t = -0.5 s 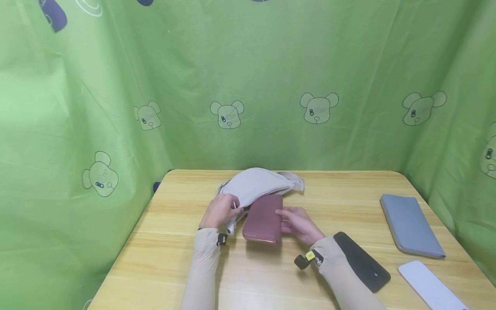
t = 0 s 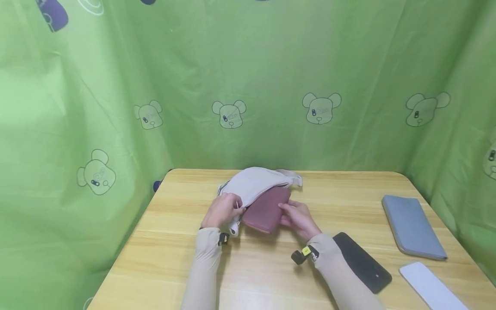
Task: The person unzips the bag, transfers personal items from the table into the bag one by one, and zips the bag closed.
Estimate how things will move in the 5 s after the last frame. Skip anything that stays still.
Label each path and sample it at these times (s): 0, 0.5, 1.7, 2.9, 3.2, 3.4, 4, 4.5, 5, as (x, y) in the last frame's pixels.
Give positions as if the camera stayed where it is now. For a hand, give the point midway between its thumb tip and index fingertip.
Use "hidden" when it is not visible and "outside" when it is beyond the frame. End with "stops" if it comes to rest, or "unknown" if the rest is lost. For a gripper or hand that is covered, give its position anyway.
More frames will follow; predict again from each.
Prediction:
light gray waist bag: (255, 183) (253, 183) (254, 184) (250, 183) (251, 183) (249, 182) (245, 184) (243, 179) (242, 179)
left hand: (256, 209) (255, 209) (258, 211) (264, 204) (263, 203) (262, 203) (262, 203) (272, 194) (277, 190)

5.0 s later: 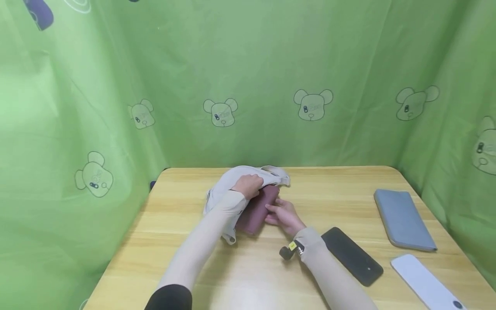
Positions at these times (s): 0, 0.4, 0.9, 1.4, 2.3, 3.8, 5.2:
light gray waist bag: (235, 177) (235, 178) (238, 181) (241, 183) (241, 181) (240, 178) (246, 185)
left hand: (270, 187) (271, 191) (260, 200) (255, 216) (245, 202) (242, 197) (258, 207)

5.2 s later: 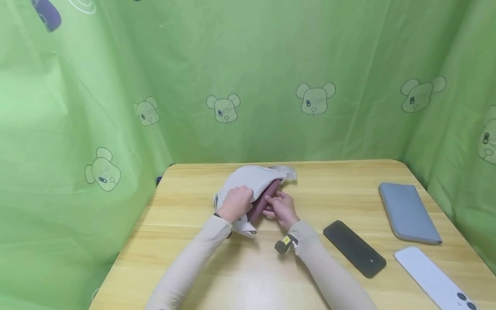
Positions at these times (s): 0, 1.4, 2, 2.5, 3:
right hand: (282, 193) (273, 196) (269, 196) (291, 191) (345, 184)

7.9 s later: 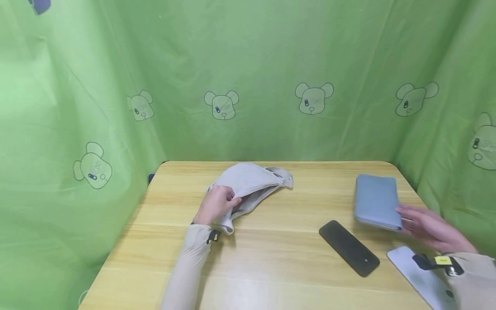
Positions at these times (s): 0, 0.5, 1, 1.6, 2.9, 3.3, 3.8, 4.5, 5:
blue-gray wallet: hidden hidden (334, 203) (302, 213) (265, 212) (259, 209) (258, 201) stops

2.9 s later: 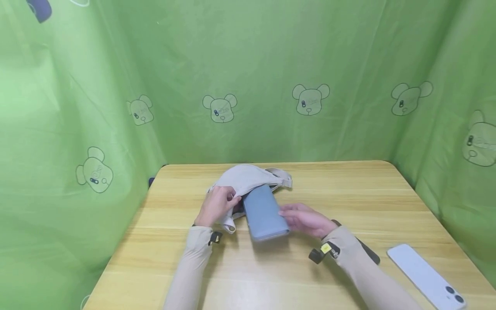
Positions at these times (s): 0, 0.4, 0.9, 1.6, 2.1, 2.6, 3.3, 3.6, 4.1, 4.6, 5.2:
light gray waist bag: (244, 179) (243, 178) (242, 178) (242, 179) (241, 178) (238, 174) (231, 176) (240, 174) (256, 181) (257, 183) (251, 184)
blue-gray wallet: (264, 212) (259, 209) (258, 201) (258, 198) (257, 200) (257, 200) (256, 201) (253, 205) (254, 208) hidden hidden
left hand: (250, 197) (251, 198) (253, 199) (254, 200) (255, 201) (261, 190) (270, 177) (277, 182) (255, 204) (263, 215) (266, 215)
right hand: (288, 211) (283, 209) (280, 203) (276, 202) (269, 205) (272, 204) (275, 200) (273, 198) (275, 198) (277, 197) (271, 199)

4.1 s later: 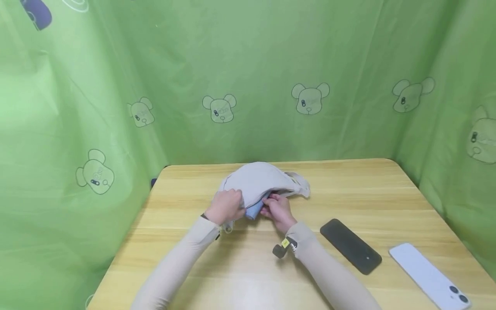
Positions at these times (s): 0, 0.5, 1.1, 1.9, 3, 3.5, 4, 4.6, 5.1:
light gray waist bag: (256, 181) (257, 183) (251, 184) (245, 182) stops
left hand: (255, 204) (263, 215) (266, 215) (266, 209) (260, 208) stops
right hand: (276, 197) (277, 196) (272, 199) (279, 188) (349, 209) (357, 224) (354, 235) (355, 238) (362, 231)

